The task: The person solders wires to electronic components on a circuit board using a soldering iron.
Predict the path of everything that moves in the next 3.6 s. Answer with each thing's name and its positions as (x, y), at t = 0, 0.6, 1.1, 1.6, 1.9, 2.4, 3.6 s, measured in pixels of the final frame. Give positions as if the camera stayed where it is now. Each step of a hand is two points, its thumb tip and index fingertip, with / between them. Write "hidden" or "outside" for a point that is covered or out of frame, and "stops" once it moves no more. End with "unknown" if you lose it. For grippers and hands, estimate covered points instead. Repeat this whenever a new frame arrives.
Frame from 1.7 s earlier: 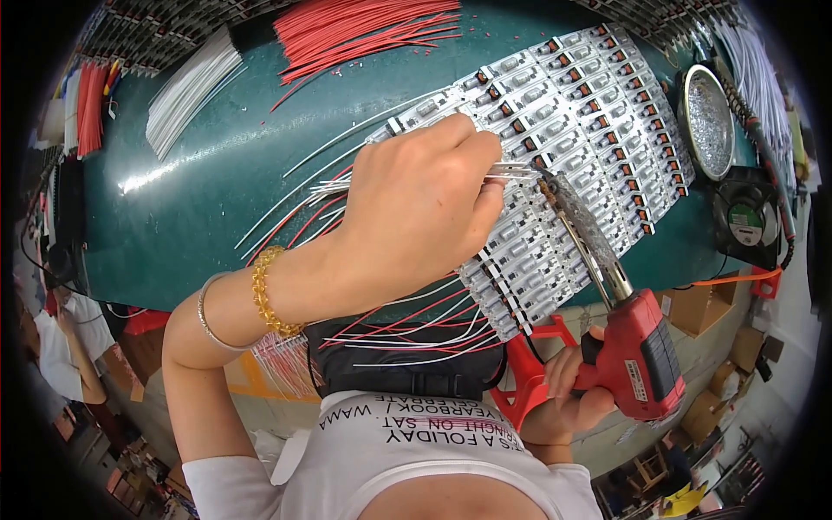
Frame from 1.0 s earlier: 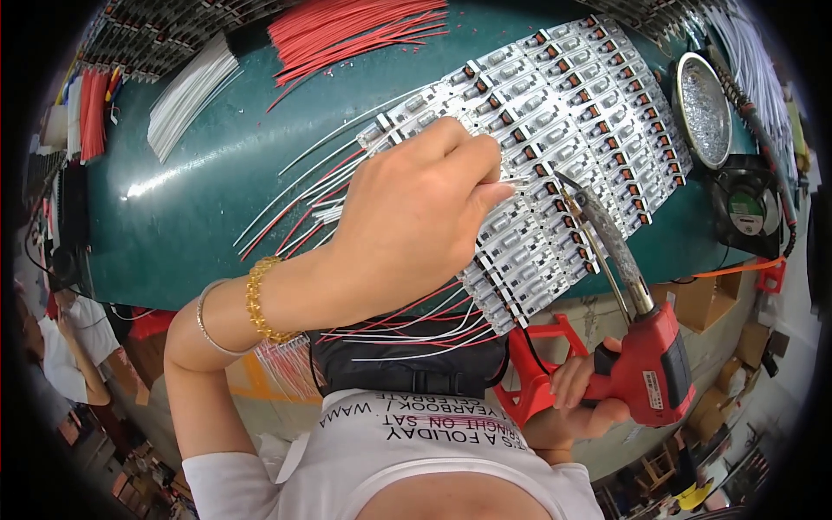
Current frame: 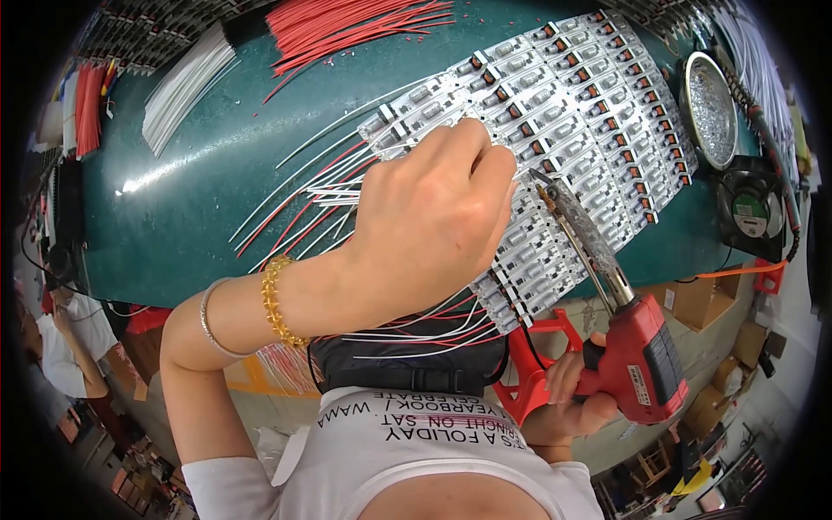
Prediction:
red soldering gun: (637, 337) (649, 355) (624, 347) (640, 349) (644, 359) (629, 359) hidden
small bunch of white wires: (412, 191) (421, 208) (426, 216) (425, 215) (436, 237) (442, 229) (458, 233)
left hand: (497, 188)/(486, 187) (497, 210)/(492, 205) (503, 204)/(499, 200) (503, 206)/(499, 203) (516, 216)/(510, 218) (518, 212)/(510, 217) (525, 233)/(519, 241)
right hand: (610, 414)/(602, 317) (620, 431)/(610, 330) (607, 422)/(589, 339) (609, 429)/(601, 328) (618, 430)/(605, 338) (606, 428)/(590, 346) unknown

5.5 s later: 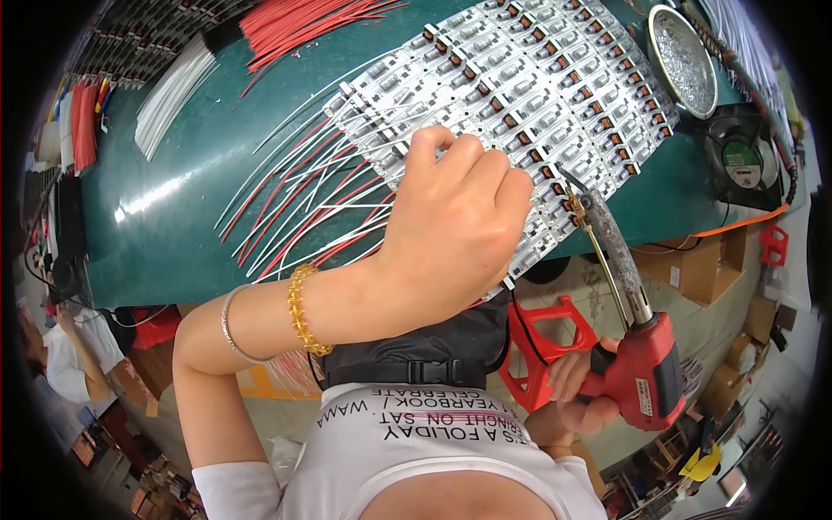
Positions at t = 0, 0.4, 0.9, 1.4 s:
red soldering gun: (645, 350) (632, 352) (639, 353) (660, 317)
left hand: (505, 204)/(505, 205) (509, 204)/(506, 203) (509, 204)/(506, 205) (182, 79)/(175, 74)
right hand: (612, 426)/(609, 327) (606, 416)/(604, 327) (606, 420)/(602, 329) (634, 384)/(619, 302)

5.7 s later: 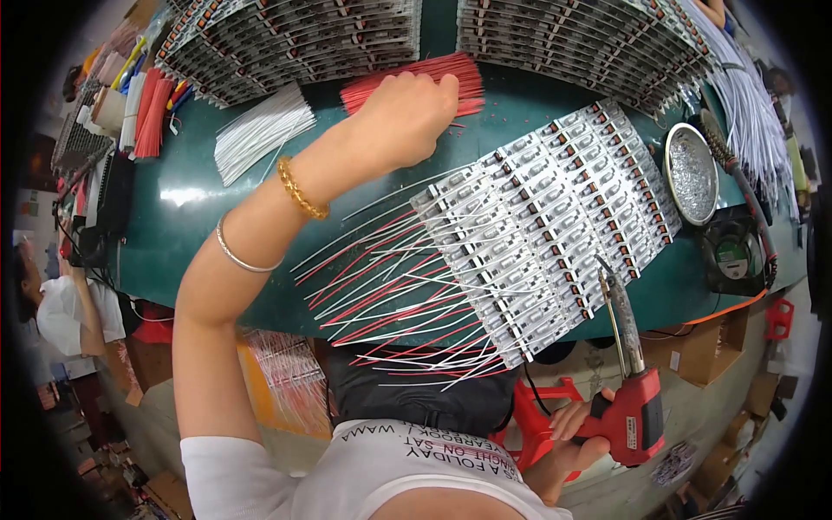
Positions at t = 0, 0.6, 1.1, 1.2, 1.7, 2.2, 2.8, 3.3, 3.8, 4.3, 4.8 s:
red soldering gun: (636, 396) (637, 381) (640, 378) (642, 377) (669, 329) (622, 273) (626, 283) (615, 283) (713, 329) (719, 302) (624, 301)
small bunch of red wires: hidden (402, 86) (393, 88) (388, 87) (420, 180) (426, 188) (425, 187) (425, 186) (426, 187) (431, 195) (429, 199)
left hand: (418, 114)/(434, 101) (434, 86)/(418, 91) (414, 134)/(403, 128) (414, 125)/(402, 124) (471, 165)/(457, 164) (472, 176)/(460, 174) (473, 176)/(461, 174) (473, 175)/(461, 174) (470, 180)/(470, 171) (481, 183)/(470, 176) (480, 189)/(469, 186)
right hand: (608, 451)/(611, 381) (611, 439)/(608, 371) (612, 438)/(610, 365) (611, 438)/(616, 362) (606, 414)/(655, 319) (612, 355)/(591, 300) (610, 361)/(599, 299) (594, 358)/(594, 298) (671, 396)/(682, 313) (701, 376)/(686, 302) (607, 379)/(589, 321)

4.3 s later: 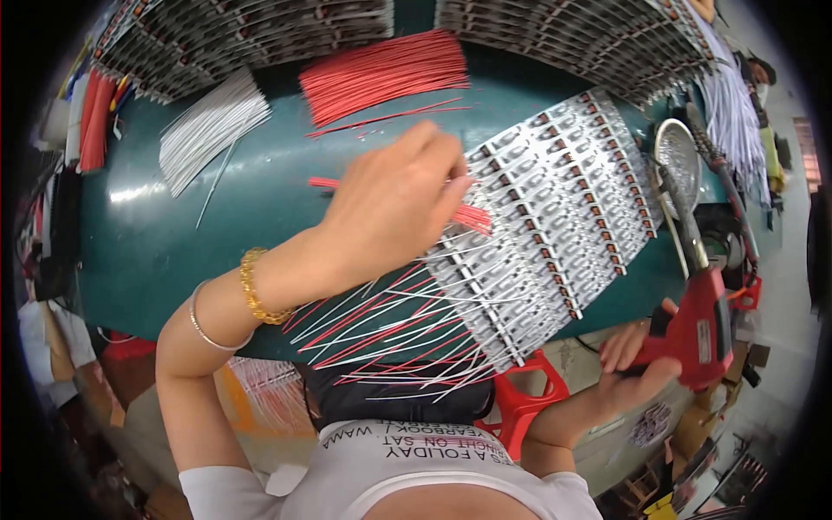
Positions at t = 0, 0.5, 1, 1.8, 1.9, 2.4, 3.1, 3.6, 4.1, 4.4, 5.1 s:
red soldering gun: (699, 302) (608, 301) (614, 306) (612, 320) (610, 317) (610, 321) (617, 331) (606, 333) (606, 336) (612, 338) (601, 346)
small bunch of red wires: (403, 199) (400, 202) (401, 201) (405, 215) (406, 214) (403, 214) (410, 228) (412, 229) (412, 229) (420, 234) (420, 241)
left hand: (459, 183)/(448, 176) (456, 187)/(446, 186) (459, 187)/(448, 185) (466, 205)/(457, 197) (467, 207)/(460, 195) (460, 205)/(454, 202) (467, 228)/(462, 221) (466, 219)/(462, 220) (468, 219)/(463, 219) (473, 225)/(467, 223) (473, 234)/(469, 232)
right hand: (683, 372)/(665, 296) (597, 383)/(571, 317) (600, 385)/(578, 311) (608, 398)/(574, 320) (601, 394)/(569, 319) (592, 397)/(560, 329) (606, 404)/(576, 328) (598, 406)/(567, 336) (583, 401)/(561, 340) (592, 409)/(570, 331) (593, 416)/(572, 344)

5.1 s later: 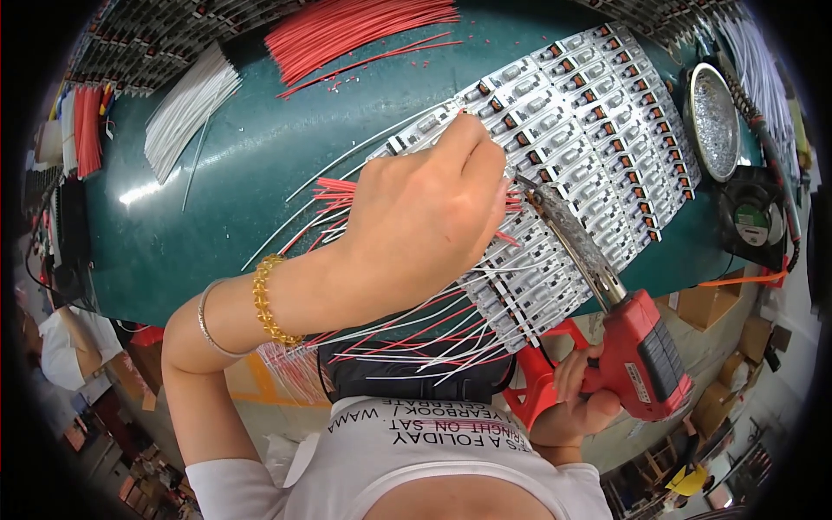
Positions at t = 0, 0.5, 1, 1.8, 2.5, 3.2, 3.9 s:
red soldering gun: (634, 329) (646, 334) (646, 348) (644, 343) (632, 347) (655, 356) (644, 364)
small bunch of red wires: (419, 199) (421, 199) (425, 217) (427, 216) (440, 231) (453, 250) (449, 249)
left hand: (484, 189)/(478, 187) (495, 197)/(480, 184) (502, 206)/(493, 202) (503, 204)/(494, 202) (507, 220)/(503, 219) (519, 237)/(514, 232) (517, 236)/(513, 236)
right hand: (617, 414)/(602, 321) (622, 417)/(609, 319) (626, 429)/(610, 333) (618, 424)/(603, 329) (623, 428)/(604, 340) (633, 431)/(614, 337) (622, 435)/(605, 354)

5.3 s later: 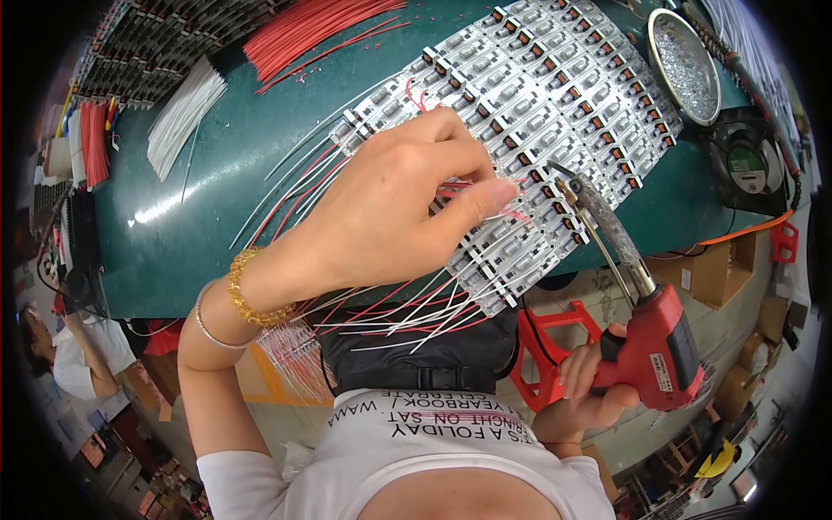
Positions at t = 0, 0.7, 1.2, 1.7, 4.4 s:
red soldering gun: (657, 322) (631, 327) (647, 326) (660, 330) (648, 360)
small bunch of red wires: (442, 195) (424, 200) (427, 199) (367, 127) (451, 238)
left hand: (493, 191)/(480, 182) (480, 193)/(475, 189) (484, 194)/(476, 186) (370, 131)/(369, 128) (512, 221)/(507, 228)
right hand: (635, 407)/(613, 312) (618, 408)/(600, 319) (623, 407)/(602, 318) (637, 409)/(616, 320) (620, 430)/(615, 342)

